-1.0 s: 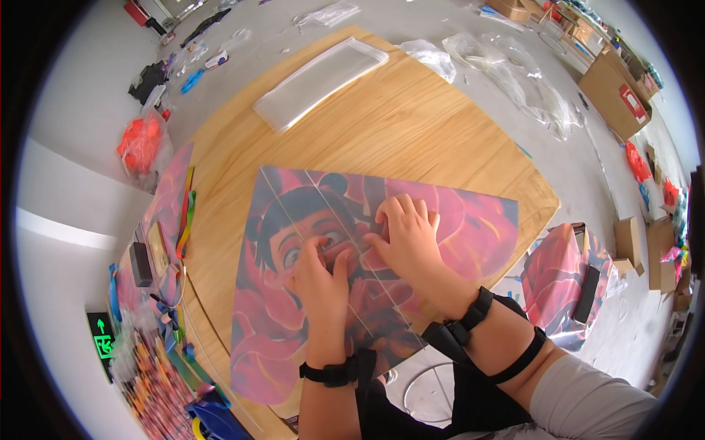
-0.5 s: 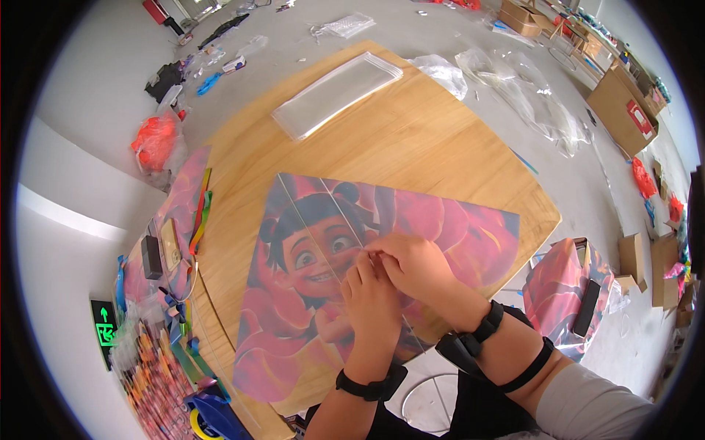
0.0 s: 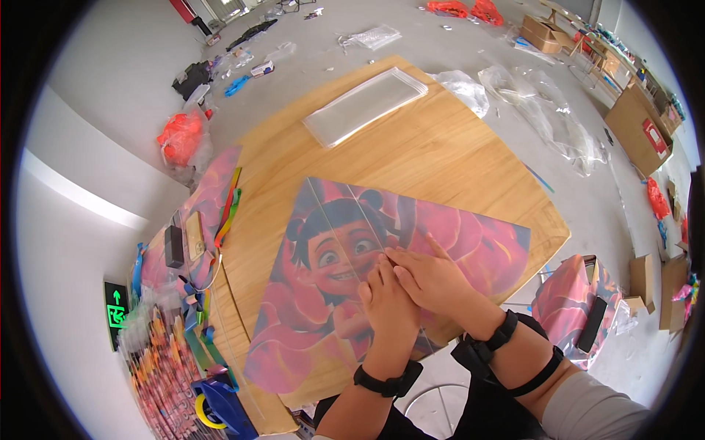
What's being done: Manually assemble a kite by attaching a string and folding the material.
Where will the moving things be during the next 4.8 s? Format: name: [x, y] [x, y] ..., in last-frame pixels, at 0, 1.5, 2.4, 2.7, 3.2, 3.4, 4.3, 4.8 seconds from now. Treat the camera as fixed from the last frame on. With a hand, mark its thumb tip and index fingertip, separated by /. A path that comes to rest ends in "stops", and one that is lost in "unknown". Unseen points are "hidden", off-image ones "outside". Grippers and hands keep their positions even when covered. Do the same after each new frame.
thin white kite rod: hidden hidden hidden hidden hidden hidden [226, 435] outside
left hand: [407, 282]/[395, 257] outside [260, 435]/[255, 423] [254, 430]/[246, 423] [241, 405]/[233, 405] [238, 403]/[237, 407] outside outside
right hand: [402, 272]/[394, 256] [398, 276]/[392, 244] [494, 353]/[485, 343] [504, 352]/[497, 346] [508, 351]/[502, 347] [497, 357]/[491, 351] [498, 356]/[492, 352] [460, 433]/[443, 429]

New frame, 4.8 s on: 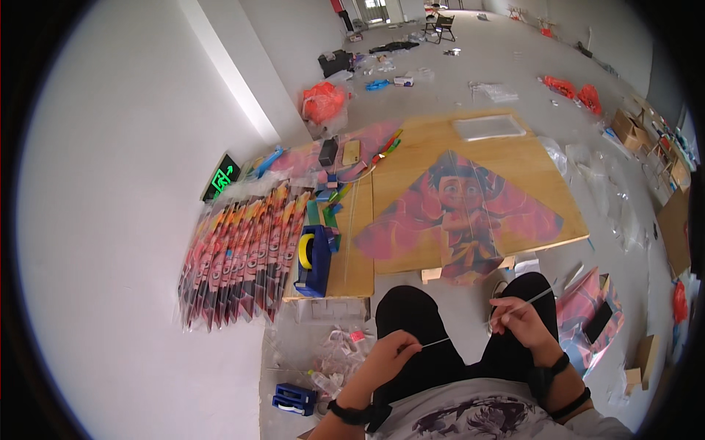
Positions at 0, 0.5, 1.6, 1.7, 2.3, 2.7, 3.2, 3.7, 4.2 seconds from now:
thin white kite rod: [492, 321] [536, 295] [532, 292] stops
left hand: [418, 346]/[415, 346] [337, 318]/[336, 318] [364, 304]/[362, 304] [363, 305]/[361, 304] [357, 306]/[352, 303] [361, 301]/[350, 298] [350, 308]/[343, 307] [356, 313]/[352, 314] [337, 307]/[337, 308]
right hand: [502, 317]/[492, 307] [544, 291]/[537, 293] [539, 287]/[532, 288] [538, 287]/[532, 289] [538, 286]/[532, 289] [539, 286]/[533, 289] [535, 286]/[529, 289] stops

